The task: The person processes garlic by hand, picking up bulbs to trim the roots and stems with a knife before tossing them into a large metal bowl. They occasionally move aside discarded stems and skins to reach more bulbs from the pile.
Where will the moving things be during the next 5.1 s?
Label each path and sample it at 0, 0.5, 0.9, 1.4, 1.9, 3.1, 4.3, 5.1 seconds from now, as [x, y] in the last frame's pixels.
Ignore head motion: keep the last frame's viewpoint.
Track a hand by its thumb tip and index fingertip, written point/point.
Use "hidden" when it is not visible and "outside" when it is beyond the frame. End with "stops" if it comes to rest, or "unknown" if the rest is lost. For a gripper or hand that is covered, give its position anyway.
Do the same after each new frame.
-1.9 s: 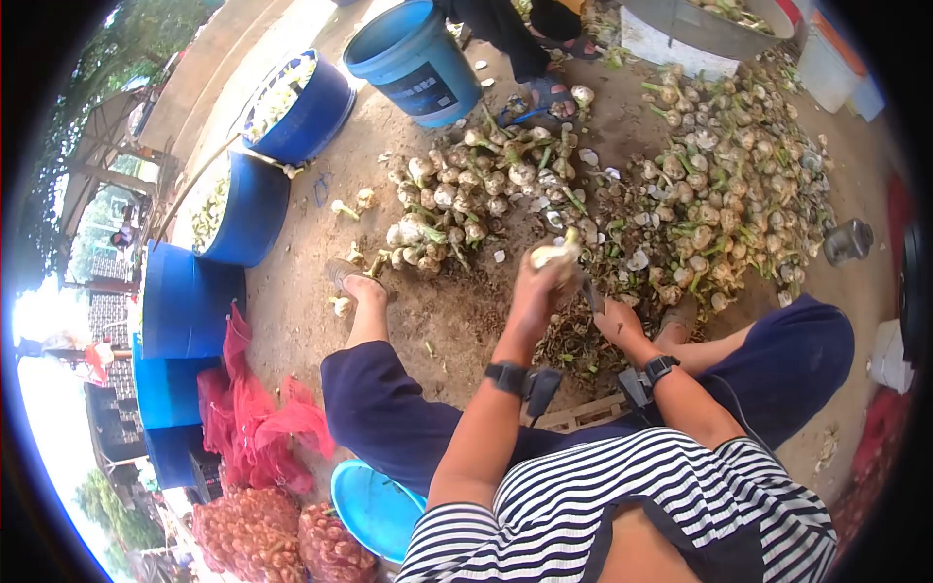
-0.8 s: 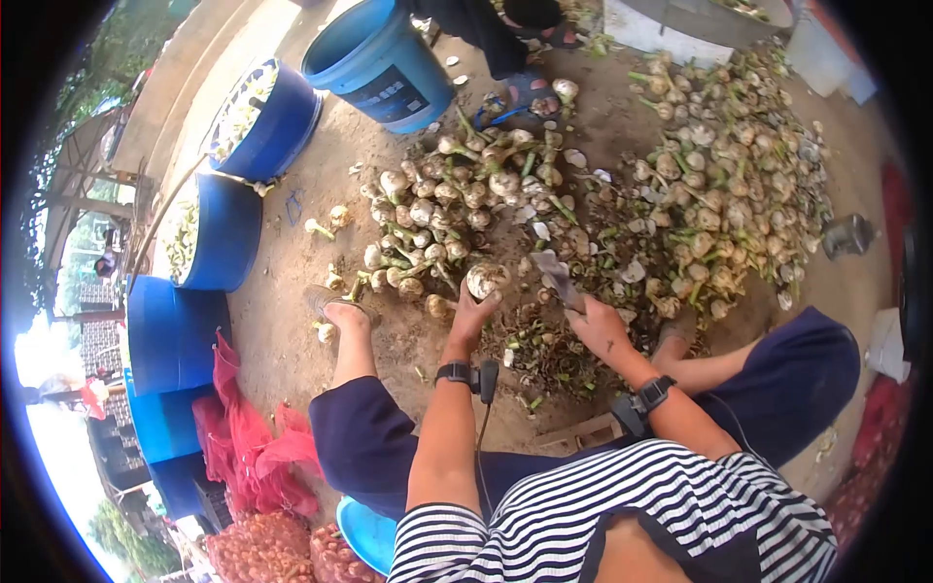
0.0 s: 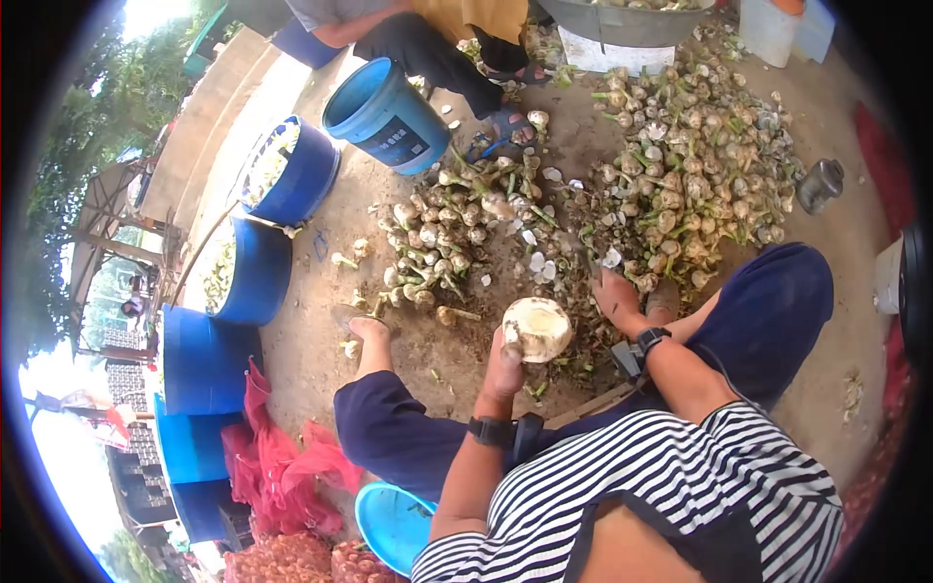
knife: [593, 271] [508, 305] [576, 280] [571, 279] [567, 269] [513, 306] hidden [572, 279]
large garlic bulb with thick stem: [536, 329] [503, 320] [501, 304] hidden hidden hidden hidden hidden
brownish garlic bulb with thin stem: [446, 315] [446, 315] [446, 315] [467, 300] [489, 284] [515, 307] [561, 207] hidden
left hand: [509, 346]/[530, 306] [490, 313]/[484, 303] [480, 291]/[490, 280] [461, 293]/[453, 316] [501, 289]/[481, 275] [528, 314]/[523, 307] [580, 231]/[545, 192] [511, 289]/[495, 273]
right hand: [592, 283]/[595, 280] [539, 318]/[541, 311] [586, 300]/[592, 298] [575, 300]/[583, 297] [568, 286]/[576, 289] [547, 310]/[549, 305] [574, 305]/[582, 304] [572, 294]/[579, 296]

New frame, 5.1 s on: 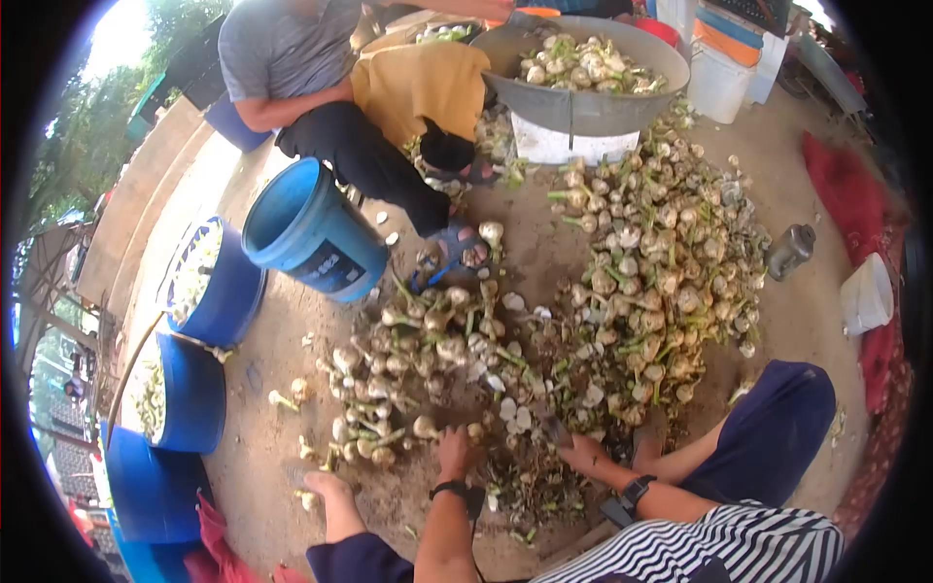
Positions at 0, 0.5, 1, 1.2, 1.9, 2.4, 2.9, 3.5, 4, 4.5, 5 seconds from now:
knife: [555, 431] [503, 487] [538, 454] [550, 442] [548, 444] [549, 433] [531, 428] [572, 425] [517, 483] [553, 443] [541, 437]
plump garlic bulb: hidden [499, 474] [541, 523] [539, 517] [469, 469] hidden hidden hidden hidden hidden hidden
small garlic bulb with stem: [424, 427] [424, 427] [424, 427] [424, 427] [436, 431] [445, 433] [485, 438] [544, 497] [480, 493] hidden hidden
left hand: [484, 444]/[462, 426] [519, 483]/[513, 469] [559, 534]/[532, 499] [561, 538]/[519, 495] [462, 462]/[469, 449] [452, 433]/[416, 437] [499, 448]/[488, 430] [583, 531]/[561, 494] [497, 508]/[475, 489] [576, 405]/[533, 350] [403, 465]/[385, 441]
right hand: [559, 450]/[564, 447] [543, 487]/[544, 480] [573, 462]/[576, 454] [572, 461]/[578, 455] [568, 465]/[572, 461] [558, 457]/[562, 456] [546, 451]/[551, 443] [580, 450]/[587, 445] [548, 497]/[550, 485] [551, 459]/[553, 452] [548, 460]/[551, 459]

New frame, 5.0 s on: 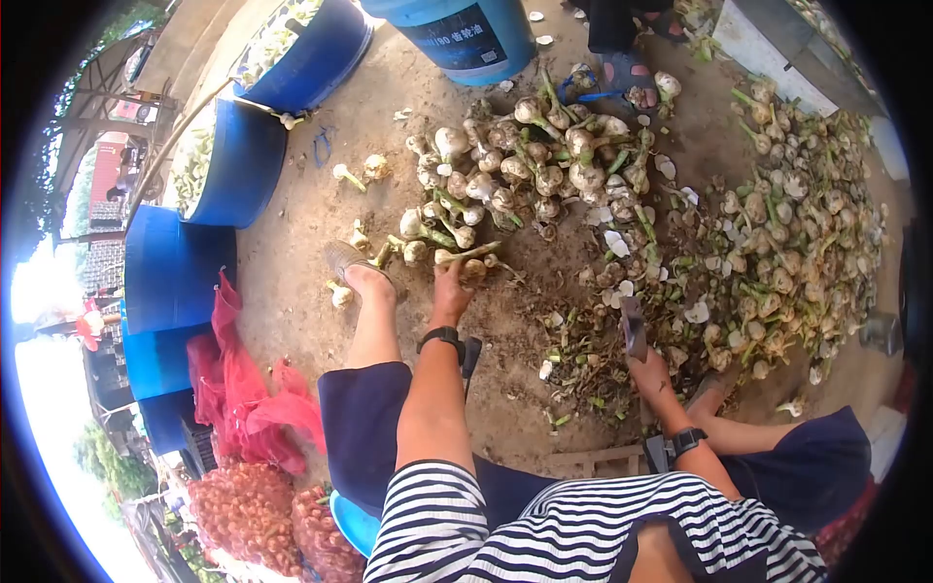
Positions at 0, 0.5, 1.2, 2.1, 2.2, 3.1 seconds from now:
knife: [634, 326] [657, 322] [601, 402] [644, 356] [650, 351] [638, 325]
dirt-covered garlic bulb: [474, 270] [577, 317] [619, 425] [592, 410] [601, 420] hidden
garlic bulb with green stem: [445, 258] [469, 288] [469, 288] [469, 288] [469, 288] [488, 275]
left hand: [470, 288]/[461, 254] [579, 328]/[559, 299] [625, 431]/[619, 404] [580, 391]/[590, 379] [582, 400]/[594, 385] [492, 288]/[487, 260]
right hand: [630, 357]/[630, 356] [649, 356]/[650, 352] [629, 418]/[639, 410] [655, 394]/[663, 382] [650, 379]/[654, 377] [631, 354]/[633, 352]

